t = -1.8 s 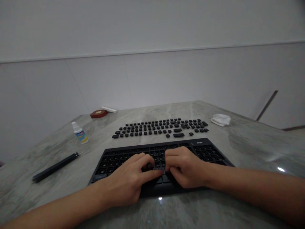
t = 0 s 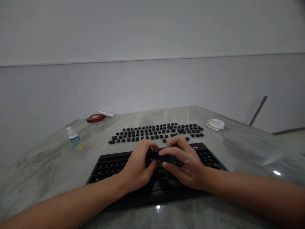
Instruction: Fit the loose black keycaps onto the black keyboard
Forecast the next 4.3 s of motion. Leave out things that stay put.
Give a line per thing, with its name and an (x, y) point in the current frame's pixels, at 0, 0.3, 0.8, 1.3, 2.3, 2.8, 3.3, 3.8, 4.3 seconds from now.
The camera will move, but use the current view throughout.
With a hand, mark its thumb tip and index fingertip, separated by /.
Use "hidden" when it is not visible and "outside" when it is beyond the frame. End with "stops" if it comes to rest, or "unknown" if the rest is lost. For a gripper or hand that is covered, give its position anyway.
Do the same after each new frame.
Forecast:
black keycap puller with wire loop: (163, 155) (161, 152) (151, 145) (153, 147) (159, 157) (159, 153) (157, 150) (155, 152) (157, 157)
left hand: (155, 159)/(158, 152) (157, 152)/(155, 140) (154, 147)/(155, 141) (157, 153)/(159, 146) (162, 164)/(166, 155) (162, 169)/(166, 142) (165, 174)/(168, 151) (158, 175)/(168, 156) (157, 177)/(173, 158)
right hand: (164, 161)/(160, 154) (163, 161)/(157, 158) (166, 165)/(152, 164) (163, 170)/(161, 162) (164, 173)/(166, 174) (161, 174)/(156, 160) (160, 175)/(155, 146) (160, 175)/(152, 146) (159, 181)/(153, 157)

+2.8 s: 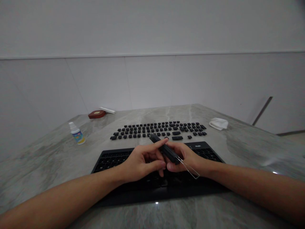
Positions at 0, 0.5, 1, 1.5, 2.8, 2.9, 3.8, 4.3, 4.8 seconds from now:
black keycap puller with wire loop: (165, 149) (163, 147) (160, 148) (162, 153) (166, 154) (165, 154) (162, 158) (164, 155) (166, 156)
left hand: (165, 166)/(169, 139) (168, 171)/(171, 148) (161, 172)/(172, 154) (159, 174)/(177, 156) (163, 173)/(162, 177) (164, 174)/(164, 178) (161, 176)/(161, 182) (159, 171)/(158, 175) (163, 174)/(162, 179)
right hand: (165, 171)/(159, 157) (163, 172)/(157, 143) (163, 172)/(155, 143) (162, 178)/(156, 155) (170, 176)/(171, 177) (170, 177)/(171, 178) (177, 179)/(176, 181) (172, 171)/(168, 169) (168, 171)/(177, 175)

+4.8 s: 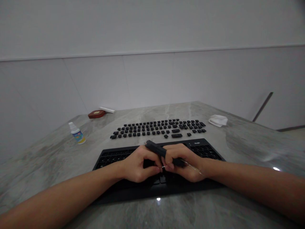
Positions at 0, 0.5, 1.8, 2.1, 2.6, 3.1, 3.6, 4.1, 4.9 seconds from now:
black keycap puller with wire loop: (164, 153) (163, 153) (163, 167) (165, 160) (173, 143) (167, 156) (164, 161) (165, 155) (172, 142)
left hand: (162, 171)/(161, 176) (159, 174)/(157, 179) (159, 179)/(155, 186) (155, 173)/(158, 178) (160, 173)/(159, 171) (154, 172)/(160, 171) (154, 170)/(160, 171) (158, 175)/(164, 175) (162, 160)/(164, 163)
right hand: (167, 168)/(176, 172) (165, 173)/(166, 172) (168, 181)/(176, 184) (171, 179)/(179, 182) (168, 154)/(173, 158) (171, 174)/(181, 177) (172, 179)/(177, 182) (169, 172)/(178, 177) (167, 153)/(179, 162)

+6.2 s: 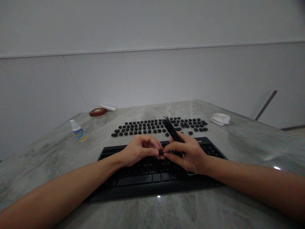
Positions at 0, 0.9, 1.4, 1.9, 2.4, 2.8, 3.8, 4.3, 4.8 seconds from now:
black keycap puller with wire loop: (174, 135) (169, 139) (163, 145) (163, 145) (163, 146) (163, 144) stops
small black keycap: (161, 153) (162, 157) (162, 166) (161, 168) stops
left hand: (161, 153)/(158, 150) (162, 157)/(162, 148) (156, 149)/(158, 150) (158, 161)/(164, 171) (155, 162)/(162, 172) (156, 163)/(162, 174) (156, 162)/(162, 172) (156, 164)/(161, 175) (156, 163)/(162, 173)
right hand: (166, 153)/(165, 153) (164, 161)/(159, 155) (165, 171)/(162, 166) (164, 170)/(165, 166) (164, 172)/(164, 168) stops

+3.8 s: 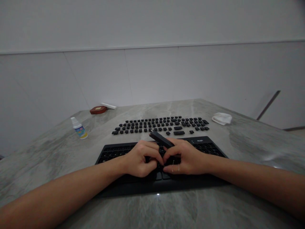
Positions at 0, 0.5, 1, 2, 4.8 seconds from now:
black keycap puller with wire loop: (163, 141) (163, 141) (163, 141) (164, 141) (79, 150)
left hand: (157, 160)/(163, 170) (157, 162)/(162, 174) (157, 161)/(163, 171) (160, 170)/(158, 166) (90, 139)/(85, 131)
right hand: (164, 171)/(163, 165) (164, 170)/(163, 165) (165, 171)/(163, 165) (166, 168)/(165, 165) (172, 134)/(165, 134)

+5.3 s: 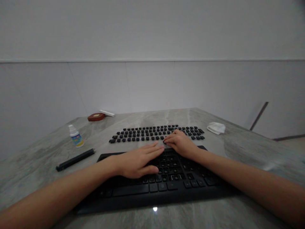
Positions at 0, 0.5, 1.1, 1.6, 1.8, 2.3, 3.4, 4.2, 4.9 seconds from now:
small black keycap: (165, 142) (165, 143) (162, 146) (160, 159) (163, 164) (164, 176) (164, 177) hidden hidden
left hand: (157, 168)/(165, 151) (157, 169)/(166, 157) (155, 157)/(160, 144) (157, 161)/(159, 159) (154, 162)/(161, 166) (151, 169)/(164, 179) (151, 167)/(163, 177) (149, 170)/(164, 180) (151, 176)/(165, 182)
right hand: (167, 143)/(163, 144) (168, 143)/(163, 145) (164, 147)/(161, 145) (163, 162)/(160, 156) (164, 169)/(161, 164) (169, 178)/(167, 180) (169, 180)/(169, 183) (173, 188)/(168, 186) (169, 188)/(175, 188)

